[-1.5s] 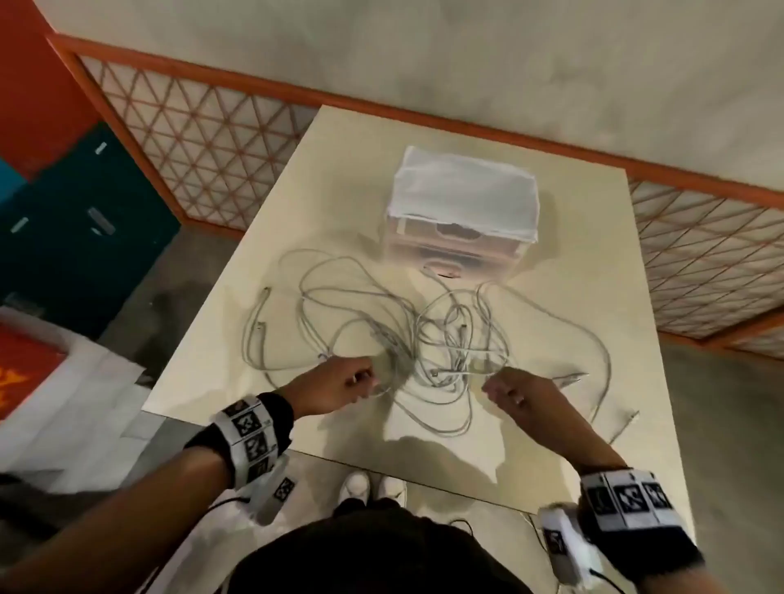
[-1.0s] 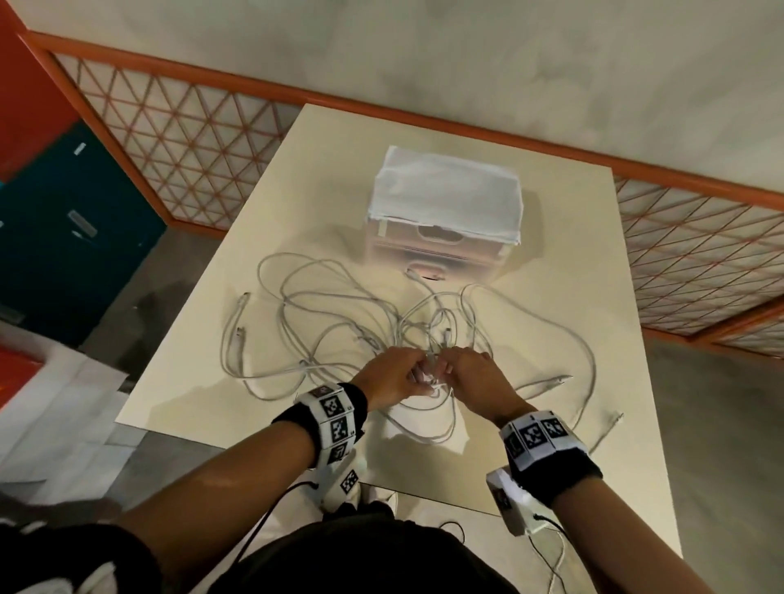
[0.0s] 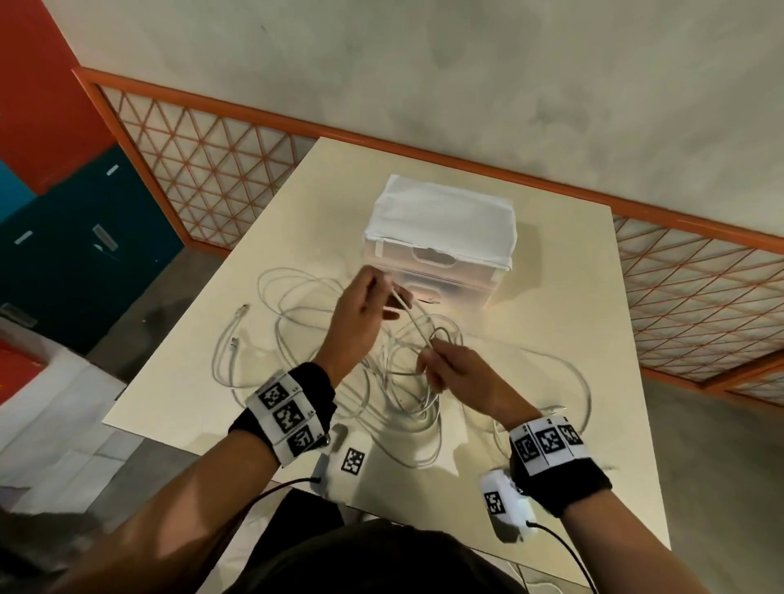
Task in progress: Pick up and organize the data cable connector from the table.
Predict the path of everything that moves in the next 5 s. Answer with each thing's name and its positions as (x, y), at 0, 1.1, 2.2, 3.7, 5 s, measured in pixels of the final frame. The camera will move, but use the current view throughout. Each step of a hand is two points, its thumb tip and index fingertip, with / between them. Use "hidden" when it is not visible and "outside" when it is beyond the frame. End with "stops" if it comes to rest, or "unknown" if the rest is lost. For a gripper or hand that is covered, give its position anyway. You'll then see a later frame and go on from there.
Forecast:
bunch of white data cables: (394, 361) (376, 360) (392, 365) (393, 347) (381, 361)
left hand: (387, 275)/(395, 291) (268, 242)/(260, 258) (324, 299)/(314, 319) (392, 220)/(398, 269) (309, 339)/(300, 348)
right hand: (421, 348)/(421, 370) (479, 378)/(471, 395) (499, 360)/(492, 354) (365, 369)/(366, 369) (569, 303)/(572, 339)

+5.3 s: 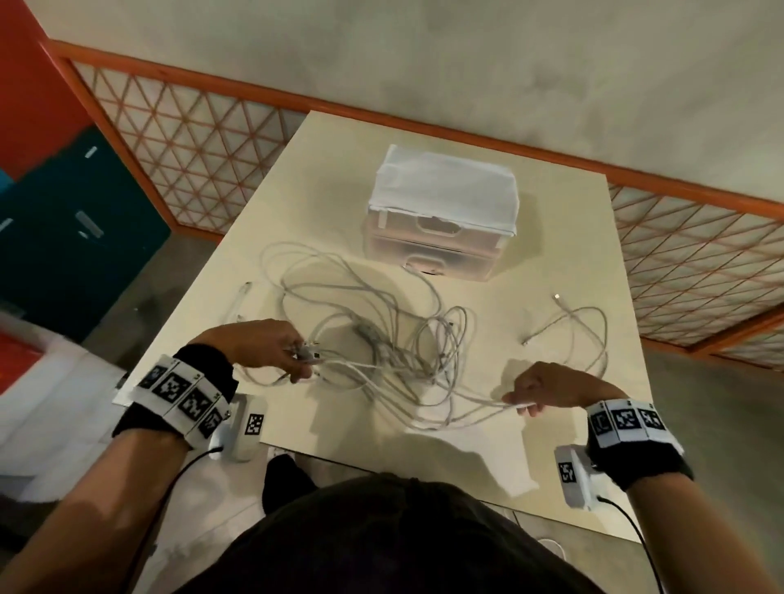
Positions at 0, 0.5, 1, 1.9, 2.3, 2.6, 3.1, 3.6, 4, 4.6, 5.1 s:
bunch of white data cables: (390, 349) (347, 353) (339, 344) (350, 346) (354, 338) (378, 349) (374, 337) (371, 332) (370, 336) (370, 343) (373, 335)
left hand: (311, 374)/(296, 379) (293, 438)/(283, 434) (295, 404)/(283, 402) (285, 248)/(302, 265) (190, 206)/(222, 220) (336, 259)/(323, 283) (358, 238)/(355, 268) (282, 203)/(296, 236) (269, 210)/(283, 242) (289, 225)/(304, 255) (274, 243)/(291, 256)
right hand: (504, 402)/(523, 413) (363, 358)/(362, 356) (383, 335)/(380, 330) (376, 343)/(387, 347) (467, 334)/(454, 344) (449, 307)/(439, 312) (425, 294)/(429, 298) (429, 302)/(440, 309) (461, 333)/(473, 331) (410, 296)/(412, 296) (413, 138)/(403, 140)

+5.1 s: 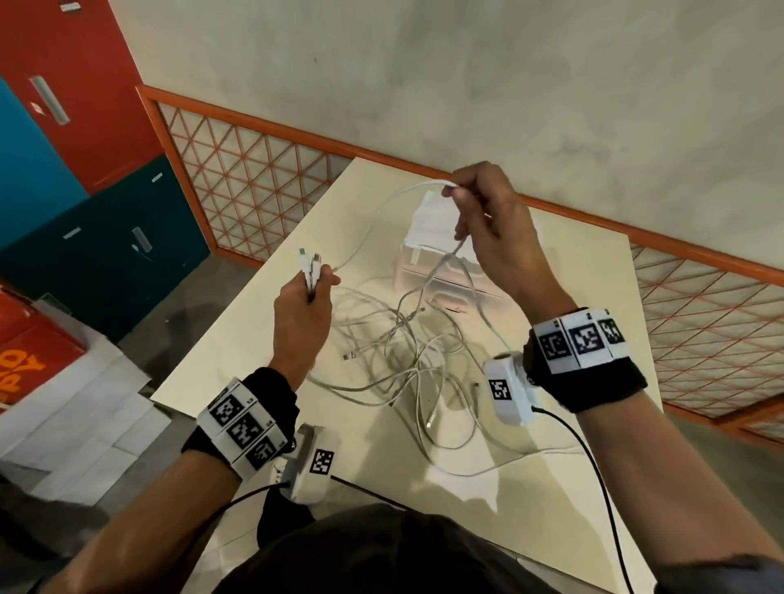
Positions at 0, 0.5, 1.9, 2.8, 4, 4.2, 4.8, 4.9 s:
bunch of white data cables: (404, 355) (413, 357) (425, 353) (441, 363) (442, 342) (440, 336) (459, 331) (459, 329)
left hand: (324, 266)/(336, 279) (372, 270)/(367, 301) (369, 247)/(379, 277) (393, 275)/(373, 312) (421, 298)/(419, 303) (402, 246)/(410, 245) (438, 264)/(425, 203) (446, 257)/(440, 194)
right hand: (458, 187)/(449, 189) (406, 285)/(411, 291) (492, 268)/(479, 289) (607, 376)/(584, 378) (427, 295)/(449, 304) (445, 326)/(481, 340) (470, 291)/(494, 315) (462, 298)/(488, 321)

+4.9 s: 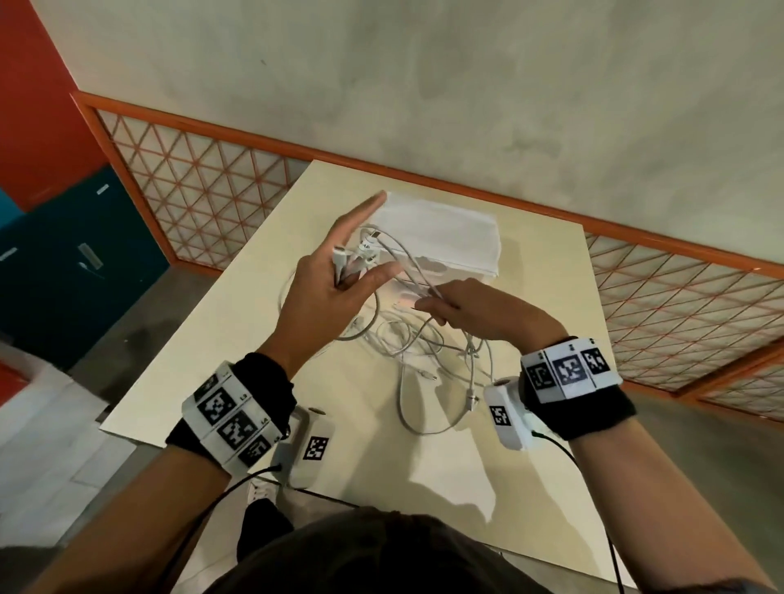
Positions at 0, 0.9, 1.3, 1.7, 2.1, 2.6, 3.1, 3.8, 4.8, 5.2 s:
bunch of white data cables: (414, 331) (403, 326) (399, 327) (376, 327) (415, 347) (398, 336) (400, 345) (367, 362) (387, 369) (374, 363)
left hand: (393, 260)/(381, 197) (337, 185)/(327, 234) (363, 189)/(358, 235) (259, 248)/(251, 250) (401, 301)/(400, 327) (352, 234)/(320, 278) (354, 305)/(317, 322) (352, 457)/(323, 467) (379, 346)/(364, 348) (362, 279)/(370, 311)
right hand: (418, 299)/(445, 320) (462, 365)/(461, 361) (409, 334)/(410, 354) (457, 331)/(469, 350) (405, 299)/(420, 316) (460, 347)/(463, 359) (510, 300)/(511, 344) (470, 396)/(478, 397) (414, 258)/(416, 261) (379, 260)/(372, 278)

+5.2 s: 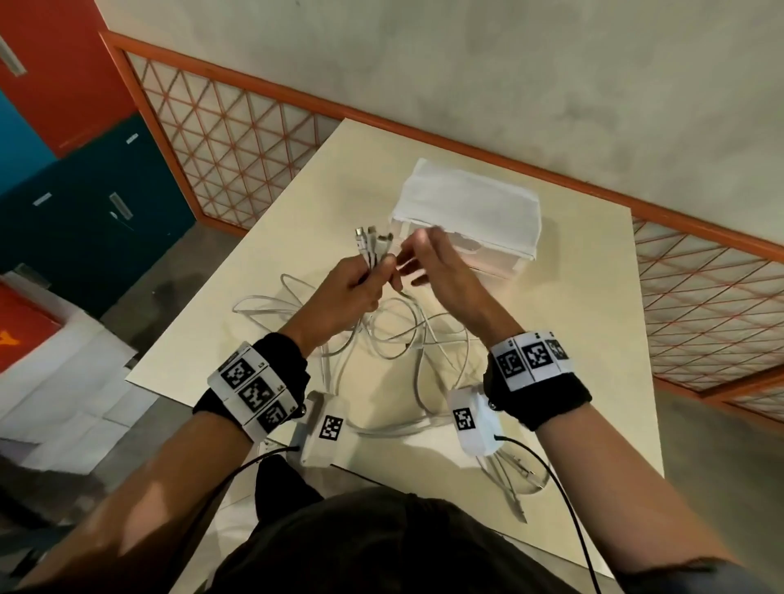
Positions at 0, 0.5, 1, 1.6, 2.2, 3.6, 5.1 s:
bunch of white data cables: (398, 343) (392, 346) (408, 348) (407, 346) (409, 350) (374, 361) (387, 360)
left hand: (392, 253)/(398, 288) (291, 193)/(296, 234) (406, 268)/(400, 289) (368, 270)/(369, 250) (375, 220)/(377, 256) (319, 350)/(305, 371) (247, 203)/(258, 232)
right hand: (413, 234)/(403, 253) (472, 316)/(492, 344) (436, 279)/(438, 305) (477, 289)/(478, 313) (469, 323)/(485, 350) (418, 349)/(414, 351) (445, 314)/(457, 341)

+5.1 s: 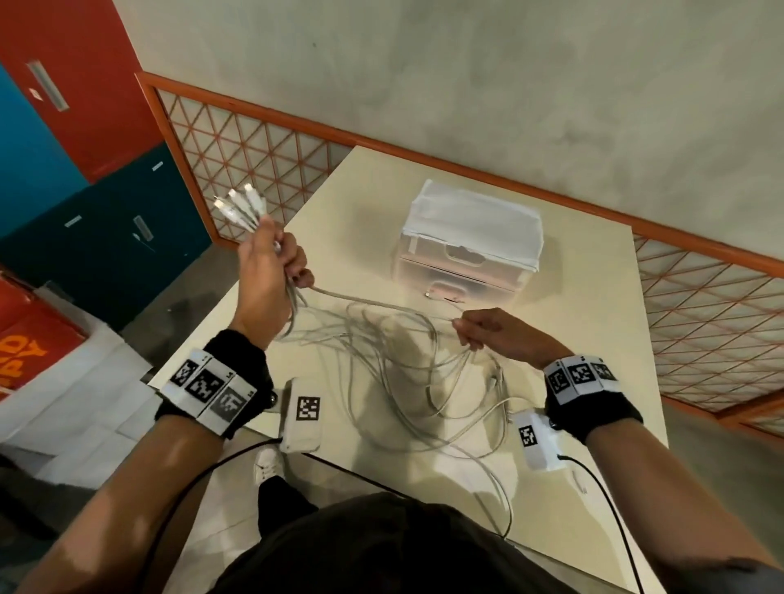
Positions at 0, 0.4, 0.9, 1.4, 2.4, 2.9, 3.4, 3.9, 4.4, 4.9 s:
bunch of white data cables: (398, 361) (416, 362) (404, 363) (424, 374) (432, 375) (422, 374) (405, 382) (410, 398) (412, 387) (429, 380)
left hand: (273, 216)/(283, 241) (398, 279)/(394, 293) (317, 237)/(307, 255) (403, 279)/(403, 272) (390, 256)/(395, 240) (396, 248)/(385, 282) (413, 423)/(388, 427) (419, 384)/(409, 406) (415, 359)/(406, 384) (437, 321)/(433, 339)
right hand: (452, 321)/(464, 346) (421, 271)/(431, 293) (479, 310)/(484, 343) (453, 291)/(452, 308) (491, 297)/(480, 312) (478, 326)/(474, 347) (530, 428)/(517, 444) (522, 391)/(507, 392) (502, 377)/(512, 391) (529, 310)/(525, 305)

